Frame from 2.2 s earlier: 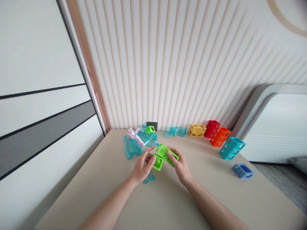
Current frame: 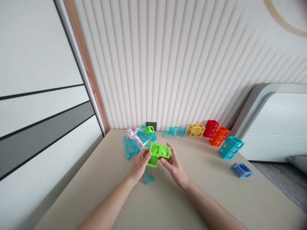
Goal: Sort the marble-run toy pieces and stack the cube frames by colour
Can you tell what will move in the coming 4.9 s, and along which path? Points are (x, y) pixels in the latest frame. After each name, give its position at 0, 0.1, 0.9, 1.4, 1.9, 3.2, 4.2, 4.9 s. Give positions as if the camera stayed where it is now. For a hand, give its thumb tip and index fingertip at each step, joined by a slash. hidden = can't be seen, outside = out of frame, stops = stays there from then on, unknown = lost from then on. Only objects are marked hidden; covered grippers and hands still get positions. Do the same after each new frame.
green cube frame assembly: (157, 153) (159, 155) (161, 155) (152, 147) (137, 139) (145, 142) (152, 148) (152, 149)
single green cube frame: (149, 130) (149, 130) (149, 130) (149, 130) (151, 130) (164, 147) (159, 154) (158, 154)
left hand: (151, 151)/(154, 150) (153, 153)/(155, 149) (155, 156)/(158, 152) (145, 149)/(150, 146) (130, 143)/(136, 142) (140, 146)/(142, 144) (146, 149)/(147, 145) (145, 148)/(147, 147)
right hand: (163, 158)/(167, 142) (162, 158)/(168, 142) (164, 157)/(168, 142) (169, 152)/(169, 141) (148, 133)/(154, 124) (161, 151)/(168, 141) (162, 153)/(160, 147) (160, 154)/(157, 149)

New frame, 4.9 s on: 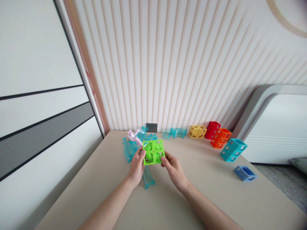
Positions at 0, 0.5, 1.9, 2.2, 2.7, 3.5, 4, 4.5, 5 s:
left hand: (146, 150)/(148, 149) (150, 153)/(148, 149) (148, 151)/(149, 152) (149, 152)/(151, 154) (150, 152)/(146, 145) (157, 164)/(145, 141) (156, 163)/(148, 145) stops
right hand: (161, 157)/(157, 151) (157, 164)/(156, 153) (163, 164)/(157, 160) (164, 165)/(155, 162) (169, 159)/(163, 149) (165, 152)/(161, 151) (165, 154)/(161, 151) stops

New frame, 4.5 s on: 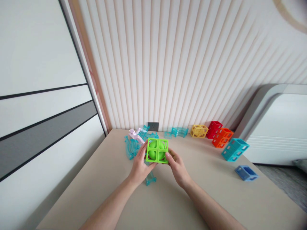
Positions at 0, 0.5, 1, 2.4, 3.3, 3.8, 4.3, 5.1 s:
green cube frame assembly: (156, 149) (156, 150) (155, 151) (160, 157) (160, 157) (160, 158) stops
left hand: (155, 159)/(149, 142) (156, 160)/(148, 142) (154, 160)/(148, 143) (159, 169)/(154, 148) (160, 169)/(154, 148) (158, 170)/(155, 150) (162, 170)/(154, 149) (164, 178)/(155, 152)
right hand: (165, 152)/(161, 147) (166, 153)/(161, 148) (165, 156)/(160, 149) (163, 157)/(164, 147) (162, 158)/(164, 147) (162, 157)/(162, 151) (173, 149)/(169, 141) (168, 151)/(164, 152)

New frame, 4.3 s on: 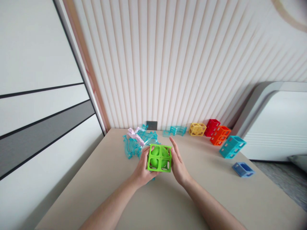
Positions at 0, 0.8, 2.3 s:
green cube frame assembly: (159, 157) (159, 159) (197, 136)
left hand: (161, 169)/(153, 148) (163, 177)/(153, 151) (154, 160)/(159, 154)
right hand: (171, 148)/(168, 140) (167, 150)/(163, 151) (191, 139)/(204, 134)

